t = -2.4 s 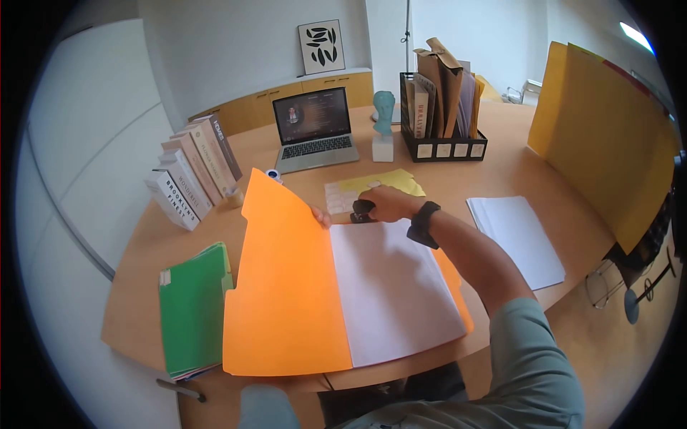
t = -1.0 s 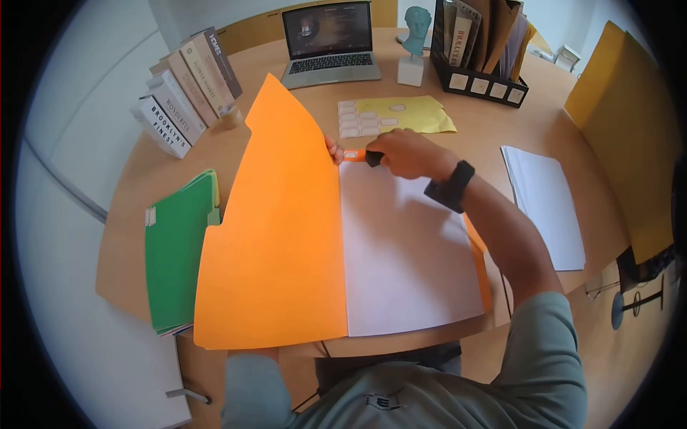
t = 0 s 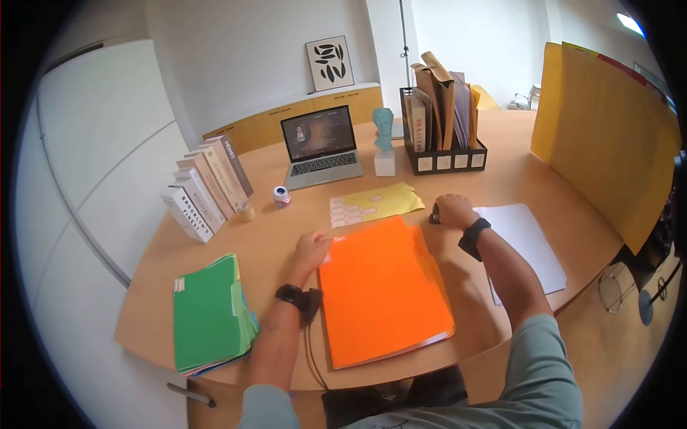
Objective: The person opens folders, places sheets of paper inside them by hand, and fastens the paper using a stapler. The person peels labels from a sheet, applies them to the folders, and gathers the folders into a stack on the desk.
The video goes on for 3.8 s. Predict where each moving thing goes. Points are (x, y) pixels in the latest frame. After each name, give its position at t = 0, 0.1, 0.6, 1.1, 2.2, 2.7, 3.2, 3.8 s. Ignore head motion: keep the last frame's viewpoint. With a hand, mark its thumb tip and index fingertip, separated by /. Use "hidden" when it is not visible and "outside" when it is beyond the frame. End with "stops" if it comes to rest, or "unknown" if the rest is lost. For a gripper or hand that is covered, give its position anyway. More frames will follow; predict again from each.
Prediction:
black stapler: (438, 213) (438, 214) (452, 215) stops
orange folder: (384, 292) (385, 295) (385, 299) (385, 299) (376, 297) (374, 286) (297, 273) (208, 309)
left hand: (328, 240)/(326, 238) (328, 245)/(323, 241) (326, 252)/(318, 252) (318, 241)/(320, 242) (322, 247)/(327, 248) (334, 252)/(340, 253) (249, 248)/(256, 242) (175, 306)/(177, 305)
right hand: (443, 212)/(442, 209) (442, 211)/(441, 208) (352, 214)/(361, 211) (357, 220)/(362, 218) (326, 230)/(327, 230) (350, 208)/(349, 210) (397, 186)/(391, 193) (420, 231)/(420, 241)

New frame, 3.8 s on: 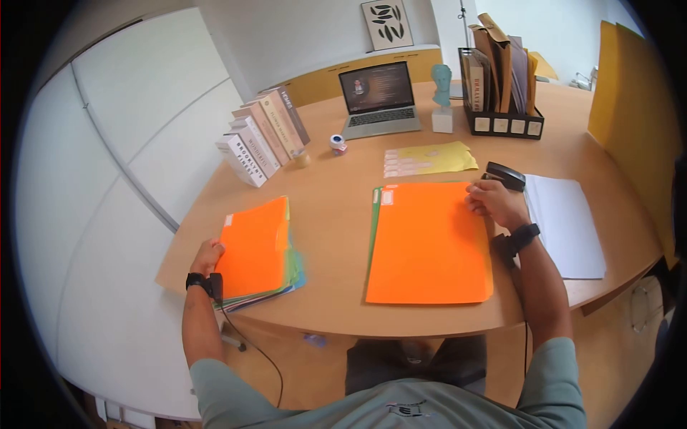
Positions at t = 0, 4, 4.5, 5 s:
white paper sheet: hidden (511, 184) (434, 230) (436, 242)
right hand: (471, 186)/(470, 195) (545, 136)/(539, 137) (470, 200)/(469, 203) (464, 211)/(470, 220)

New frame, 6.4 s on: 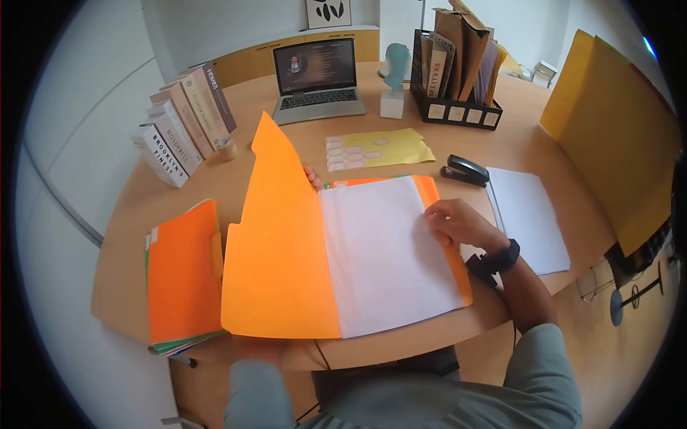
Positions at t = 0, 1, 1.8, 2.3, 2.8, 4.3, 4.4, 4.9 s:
black stapler: (466, 172) (442, 157) (372, 172) (370, 180) (366, 188) (461, 177) stops
orange folder: (322, 257) (326, 255) (326, 257) (327, 259) (325, 260) (391, 264) (392, 265) (384, 259)
left hand: (294, 167)/(304, 170) (302, 161)/(312, 166) (308, 159)/(318, 164) (308, 160)/(318, 165) (310, 164)/(319, 168) (322, 208)/(307, 203) (323, 207)/(307, 203) (312, 188)/(315, 191)
right hand: (434, 220)/(431, 221) (447, 164)/(446, 152) (381, 175)/(373, 171) (382, 183)/(369, 182) (378, 191)/(367, 189) (451, 159)/(449, 150) (425, 153)/(423, 147) (351, 164)/(361, 161)

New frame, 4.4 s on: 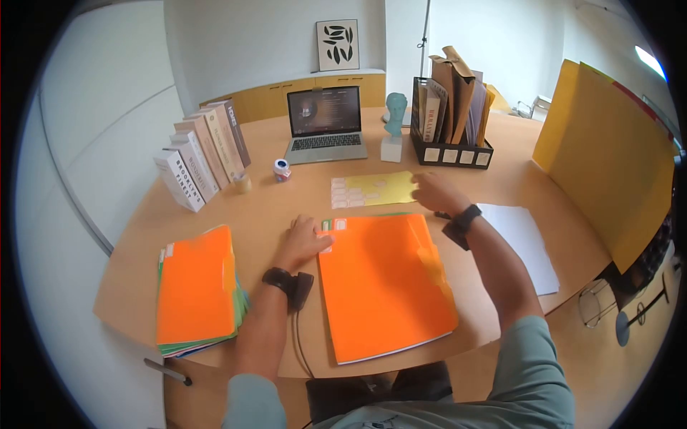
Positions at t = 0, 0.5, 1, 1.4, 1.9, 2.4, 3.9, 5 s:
orange folder: (386, 290) (379, 285) (379, 285) (382, 285) (366, 279) (359, 277) (185, 277) (198, 289)
orange folder: hidden hidden hidden hidden (433, 311) (433, 311) (433, 311) (394, 276)
left hand: (327, 237)/(314, 233) (318, 220)/(321, 224) (316, 222)/(323, 223) (314, 221)/(318, 219) (322, 230)/(325, 235) (321, 228)/(324, 232) (139, 260)/(143, 261) (342, 206)/(347, 209)
right hand: (417, 192)/(416, 187) (353, 203)/(362, 199) (354, 202)/(362, 199) (324, 226)/(327, 216) (332, 201)/(333, 200) (343, 188)/(337, 188) (442, 217)/(437, 219) (444, 209)/(437, 218)

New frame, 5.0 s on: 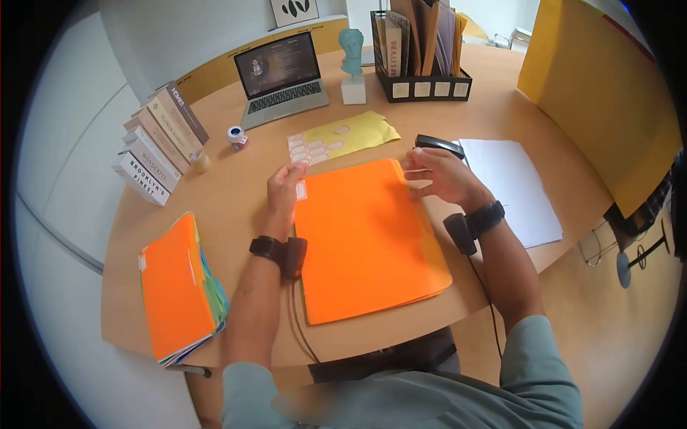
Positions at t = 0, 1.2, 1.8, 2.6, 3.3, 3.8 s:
orange folder: (367, 238) (329, 245) hidden hidden hidden hidden
white paper sheet: hidden (510, 193) (511, 186) (370, 187) (363, 229) (360, 239)
left hand: (298, 165)/(305, 167) (265, 189)/(273, 181) unknown
right hand: (417, 151)/(411, 163) (526, 175)/(539, 172) (537, 171)/(535, 171) (402, 164)/(408, 168) (394, 188)/(407, 198) (395, 191)/(406, 201)

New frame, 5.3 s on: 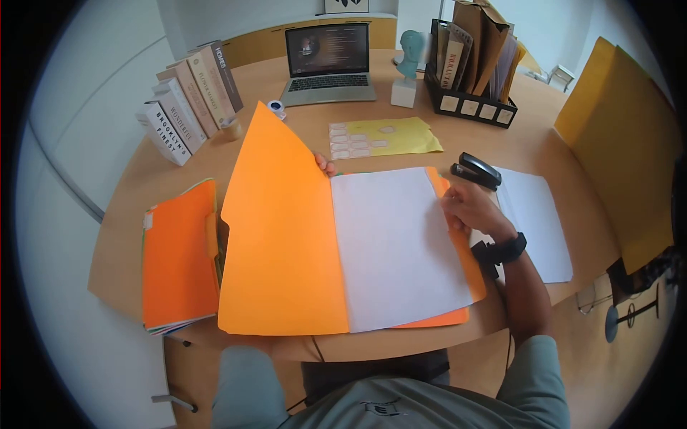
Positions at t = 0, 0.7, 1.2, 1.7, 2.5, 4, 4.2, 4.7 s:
black stapler: (477, 172) (468, 166) (391, 157) (390, 162) (382, 176) hidden (467, 164) (467, 164)
orange folder: hidden hidden hidden hidden hidden (397, 256) (394, 253) (381, 255)
right hand: (445, 201)/(450, 209) (475, 169)/(473, 156) (403, 160)/(394, 149) (399, 170)/(384, 158) (394, 180)/(381, 173) (407, 131)/(409, 134) (365, 137)/(372, 140) (333, 157)/(351, 149)

